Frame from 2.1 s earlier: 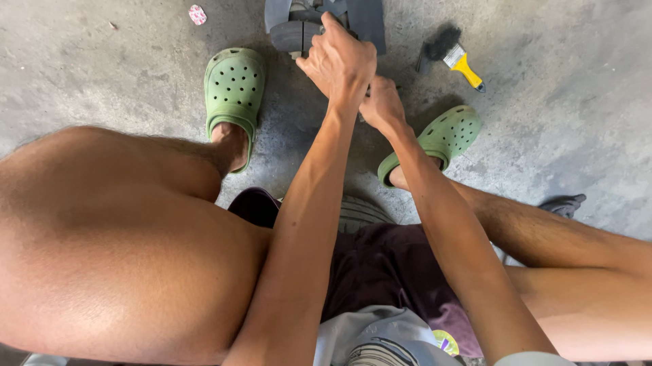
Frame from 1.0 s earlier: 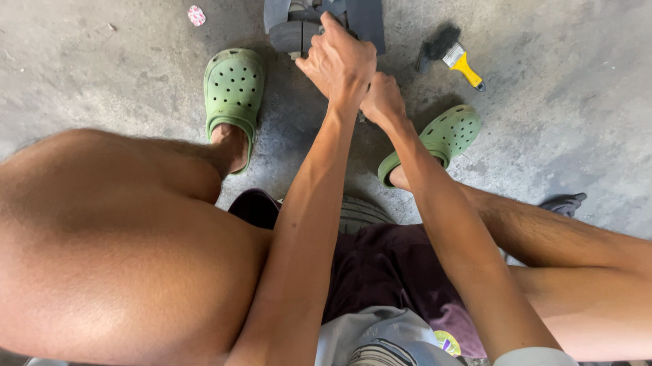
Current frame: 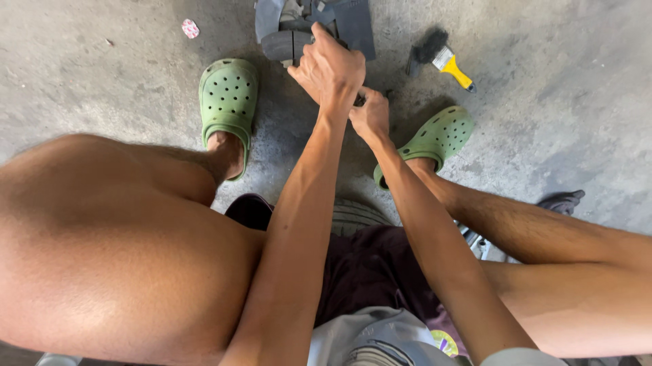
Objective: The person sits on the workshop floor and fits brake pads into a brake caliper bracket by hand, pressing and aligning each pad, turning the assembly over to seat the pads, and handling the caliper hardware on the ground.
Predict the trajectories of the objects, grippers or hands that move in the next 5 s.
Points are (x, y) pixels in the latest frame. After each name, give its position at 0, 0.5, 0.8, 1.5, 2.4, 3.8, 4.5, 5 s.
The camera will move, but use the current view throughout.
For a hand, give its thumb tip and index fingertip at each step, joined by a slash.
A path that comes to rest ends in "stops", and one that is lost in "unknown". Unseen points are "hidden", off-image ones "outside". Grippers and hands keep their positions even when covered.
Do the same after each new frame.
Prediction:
dark metal caliper bracket: (341, 79) (353, 68) (360, 60) hidden (376, 38) (372, 36) (376, 42) (368, 47)
folded dark sandpaper piece: (360, 100) (368, 84) (384, 63) hidden (395, 40) (457, 48) (412, 57) (385, 64)
left hand: (344, 54)/(323, 39) (353, 39)/(326, 18) (362, 33)/(343, 17) (376, 17)/outside (376, 3)/outside (350, 24)/(349, 4) (366, 55)/outside (371, 68)/(368, 12)
right hand: (337, 95)/(346, 94) (347, 83)/(359, 78) (364, 57)/(371, 59) (361, 53)/(374, 43) (378, 34)/(387, 29) (448, 40)/(448, 41) (400, 57)/(405, 52) (371, 63)/(374, 59)

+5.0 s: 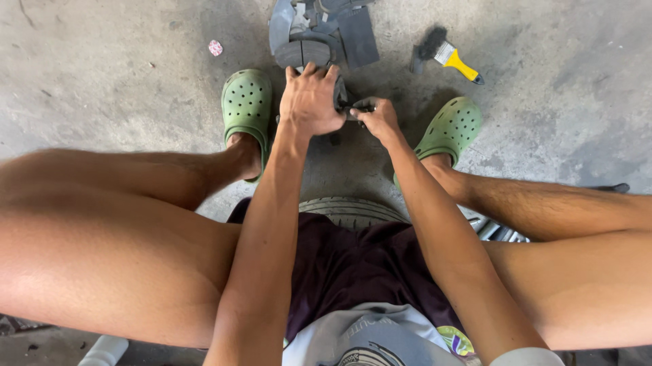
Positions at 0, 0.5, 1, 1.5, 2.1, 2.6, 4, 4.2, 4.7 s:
dark metal caliper bracket: (334, 99) (332, 97) (326, 101) (327, 102) (339, 108) (350, 110) stops
left hand: (338, 115)/(331, 70) (342, 106)/(327, 84) (335, 109)/(320, 84) (336, 113)/(319, 89) (347, 122)/(330, 99) (356, 121)/(341, 96) (363, 122)/(346, 99) stops
right hand: (346, 109)/(350, 104) (337, 108)/(347, 115) (326, 121)/(326, 114) (313, 125)/(312, 110) (315, 129)/(312, 117) (330, 138)/(327, 126) (354, 138)/(350, 130) (349, 137)/(349, 135) (345, 139)/(349, 145)

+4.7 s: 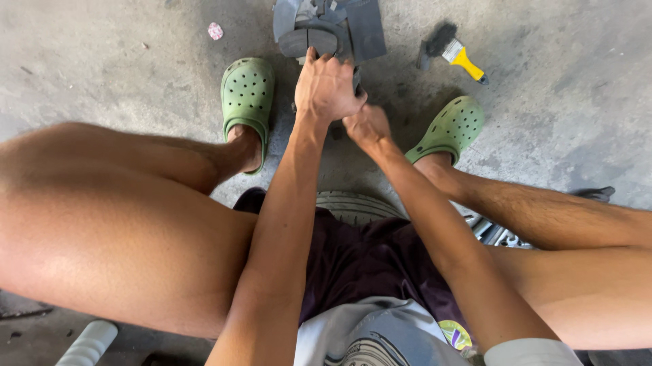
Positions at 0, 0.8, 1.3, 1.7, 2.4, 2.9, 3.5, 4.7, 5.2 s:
dark metal caliper bracket: (356, 81) (363, 74) (362, 71) (363, 69) (361, 65) (361, 63) (362, 60) (359, 68) (353, 76)
silver metal brake pad clip: hidden (368, 91) hidden hidden hidden hidden hidden (381, 102) outside
folded dark sandpaper piece: hidden hidden hidden (371, 100) (374, 97) (354, 120) (343, 122) (398, 92) outside
left hand: (363, 93)/(345, 71) (369, 81)/(351, 62) (370, 81)/(350, 63) (370, 80)/(352, 59) (368, 75)/(349, 58) (367, 74)/(347, 57) (370, 70)/(349, 52) (355, 87)/(354, 41) (343, 72)/(340, 50)
right hand: (344, 113)/(348, 121) (367, 106)/(371, 110) (360, 109)/(361, 109) (366, 95)/(369, 95) (366, 91)/(362, 99) (345, 103)/(346, 117) (340, 101)/(338, 108) (381, 100)/(387, 95) outside

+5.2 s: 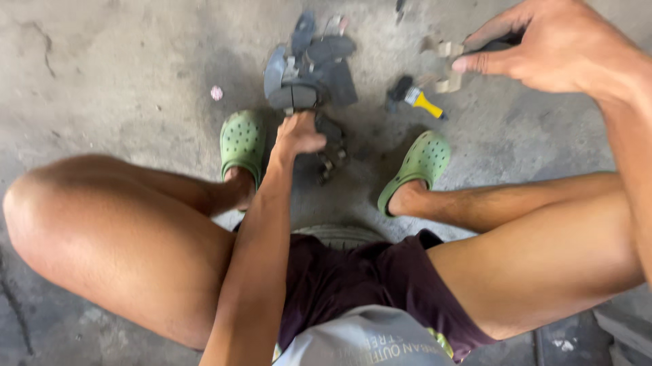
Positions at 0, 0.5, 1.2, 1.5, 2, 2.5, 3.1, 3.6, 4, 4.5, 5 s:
dark metal caliper bracket: (327, 140) (322, 144) (358, 112) stops
silver metal brake pad clip: (449, 66) (436, 59) outside outside outside outside outside outside outside outside outside
folded dark sandpaper piece: (494, 46) (523, 20) outside outside outside outside outside outside outside outside outside
left hand: (317, 138)/(314, 122) (304, 131)/(299, 128) outside outside outside outside outside outside outside outside outside
right hand: (462, 68)/(475, 45) (477, 57)/(467, 28) outside outside outside outside outside outside outside outside outside

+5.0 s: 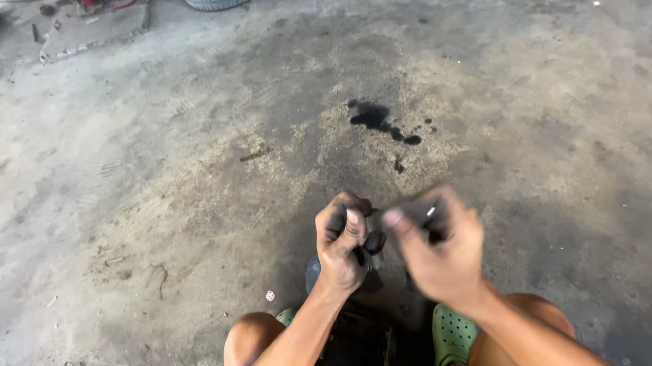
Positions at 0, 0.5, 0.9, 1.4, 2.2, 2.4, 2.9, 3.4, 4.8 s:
silver metal brake pad clip: (371, 242) (366, 244) (366, 248) (358, 236) (351, 222) (353, 225) (349, 224) (356, 230) (348, 238)
folded dark sandpaper piece: (405, 216) (386, 225) (386, 226) (382, 199) (382, 201) (375, 212) (390, 192) (372, 212) (377, 235)
left hand: (352, 211)/(365, 220) (344, 219)/(354, 231) (353, 222)/(357, 234) (335, 214)/(342, 229) (357, 214)/(350, 213) (335, 216)/(348, 214) (312, 196)/(348, 204) (346, 201)/(355, 203) (342, 217)/(349, 223)
right hand: (390, 205)/(402, 206) (376, 226)/(392, 227) (377, 223)/(394, 226) (387, 221)/(377, 192) (378, 214)/(380, 197) (364, 236)/(367, 208) (389, 212)/(383, 195) (367, 230)/(372, 198) (363, 238)/(366, 221)

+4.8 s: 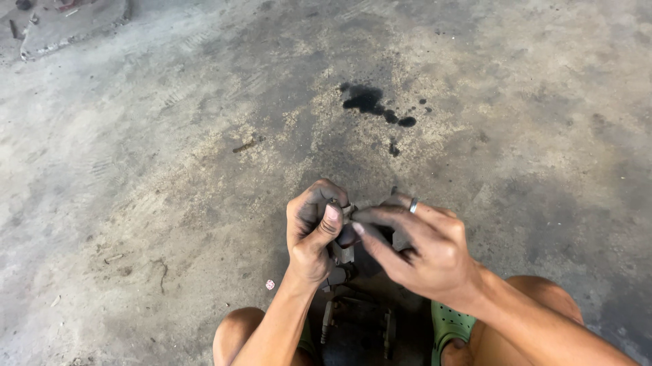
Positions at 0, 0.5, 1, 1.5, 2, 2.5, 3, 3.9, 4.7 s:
silver metal brake pad clip: (345, 230) (342, 227) (328, 216) (329, 218) (333, 218) (340, 214) (337, 219) (347, 220) (325, 203)
folded dark sandpaper piece: (375, 226) (375, 230) (366, 237) (365, 237) (389, 207) (372, 228) (388, 201) (379, 227) (353, 222)
left hand: (339, 209)/(346, 214) (329, 207)/(339, 211) (306, 195)/(319, 199) (305, 196)/(320, 195) (309, 200)/(322, 197) (321, 193)/(328, 196) (324, 182)/(322, 193) (334, 173)/(361, 198) (262, 199)/(323, 191)
right hand: (361, 230)/(363, 212) (362, 236)/(362, 217) (354, 244)/(360, 239) (355, 238)/(368, 235) (369, 210)/(377, 217) (363, 226)/(369, 223) (378, 210)/(380, 198) (369, 243)/(365, 230) (348, 224)/(361, 216)

